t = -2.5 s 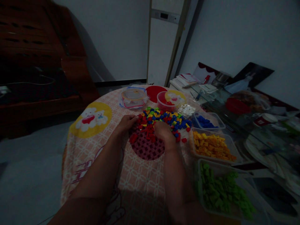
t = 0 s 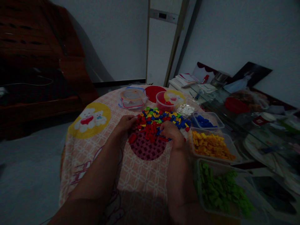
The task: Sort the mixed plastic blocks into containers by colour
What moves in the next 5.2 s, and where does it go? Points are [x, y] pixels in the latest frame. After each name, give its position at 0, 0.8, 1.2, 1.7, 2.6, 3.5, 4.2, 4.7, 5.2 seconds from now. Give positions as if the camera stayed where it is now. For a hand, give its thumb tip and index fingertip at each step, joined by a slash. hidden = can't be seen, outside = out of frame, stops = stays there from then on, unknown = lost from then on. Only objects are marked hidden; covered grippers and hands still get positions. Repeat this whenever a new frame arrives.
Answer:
blue plastic block: [161, 129] [201, 118] hidden hidden hidden hidden hidden hidden hidden
blue plastic block: hidden hidden hidden [160, 127] [201, 118] hidden hidden hidden hidden
right hand: [163, 134]/[160, 132] [196, 119]/[202, 115] [175, 119]/[174, 118] [161, 129]/[158, 129] [199, 120]/[203, 115] [164, 127]/[161, 128] [162, 129]/[160, 130] [184, 115]/[183, 114] [184, 115]/[184, 114]

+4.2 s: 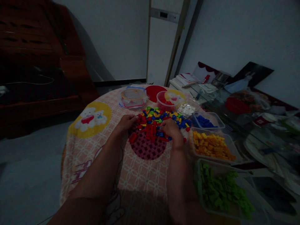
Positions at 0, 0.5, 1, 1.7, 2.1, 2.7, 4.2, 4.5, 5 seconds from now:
blue plastic block: hidden hidden hidden hidden [161, 127] [198, 116] hidden hidden hidden
right hand: [162, 129]/[160, 129] [185, 115]/[184, 114] [185, 115]/[184, 114] [158, 135]/[157, 132] [159, 127]/[159, 128] [196, 118]/[200, 117] [159, 137]/[161, 135] [158, 134]/[158, 130] [177, 117]/[173, 116]

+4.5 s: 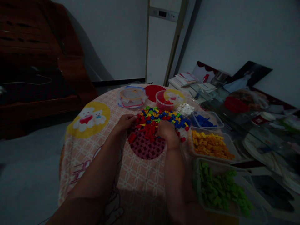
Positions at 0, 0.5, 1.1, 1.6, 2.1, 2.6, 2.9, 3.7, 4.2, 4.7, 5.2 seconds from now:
red plastic block: [132, 137] [132, 137] [132, 137] [132, 137] [132, 137] [132, 137] [132, 137] [132, 137] [132, 137] [132, 137] [137, 135]
red plastic block: hidden hidden [139, 117] [139, 118] [154, 104] hidden hidden hidden hidden hidden hidden
red plastic block: hidden hidden hidden hidden hidden hidden hidden [141, 117] [162, 96] hidden hidden
left hand: [139, 117]/[138, 120] [139, 117]/[138, 120] [138, 117]/[138, 121] [141, 117]/[141, 121] [154, 104]/[154, 106] [155, 98]/[158, 96] [142, 108]/[144, 108] [141, 116]/[141, 116] [161, 100]/[163, 94] [144, 114]/[145, 113] [139, 139]/[141, 127]
right hand: [157, 133]/[157, 129] [176, 117]/[173, 116] [177, 124]/[175, 121] [175, 126]/[173, 123] stops

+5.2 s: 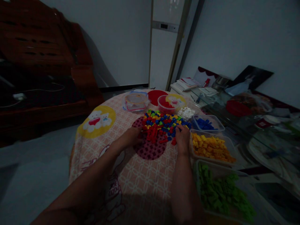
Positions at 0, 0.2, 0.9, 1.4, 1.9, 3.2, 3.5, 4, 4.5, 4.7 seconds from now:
red plastic block: [140, 137] [144, 132] [161, 112] hidden hidden hidden hidden hidden hidden hidden
red plastic block: hidden hidden hidden hidden hidden [163, 116] [161, 107] hidden hidden hidden
left hand: [141, 142]/[144, 130] [148, 136]/[148, 129] [162, 112]/[163, 114] [163, 112]/[163, 111] [163, 108]/[164, 103] [162, 116]/[165, 116] [162, 109]/[163, 108] [162, 111]/[163, 109] [164, 138]/[167, 130] [162, 136]/[168, 132]

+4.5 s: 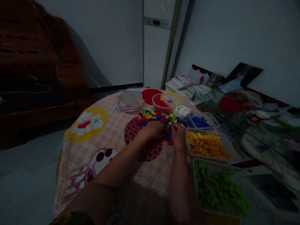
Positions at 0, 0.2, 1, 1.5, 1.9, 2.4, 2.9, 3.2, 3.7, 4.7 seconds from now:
red plastic block: hidden hidden hidden hidden hidden hidden [159, 126] [160, 111] hidden hidden
left hand: [160, 138]/[163, 130] [158, 136]/[164, 131] [159, 108]/[160, 106] [156, 111]/[157, 108] [157, 128]/[160, 125] [158, 132]/[161, 127] [159, 127]/[159, 125] [160, 112]/[160, 110] [156, 115]/[157, 114] [153, 129]/[156, 129]

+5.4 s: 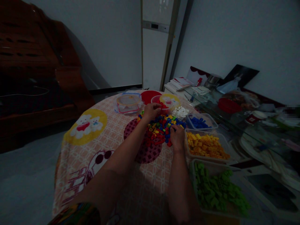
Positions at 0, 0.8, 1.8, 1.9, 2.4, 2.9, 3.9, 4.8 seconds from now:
red plastic block: [170, 143] hidden [168, 133] [164, 130] [159, 104] hidden hidden hidden
left hand: [160, 110]/[161, 106] [178, 144]/[181, 142] [168, 135]/[168, 133] [167, 133]/[167, 130] [159, 107]/[159, 105] [154, 117]/[156, 115] [165, 130]/[165, 129] [163, 122]/[166, 120]
right hand: [171, 129]/[168, 127] [190, 122]/[182, 120] [176, 125]/[171, 127] stops

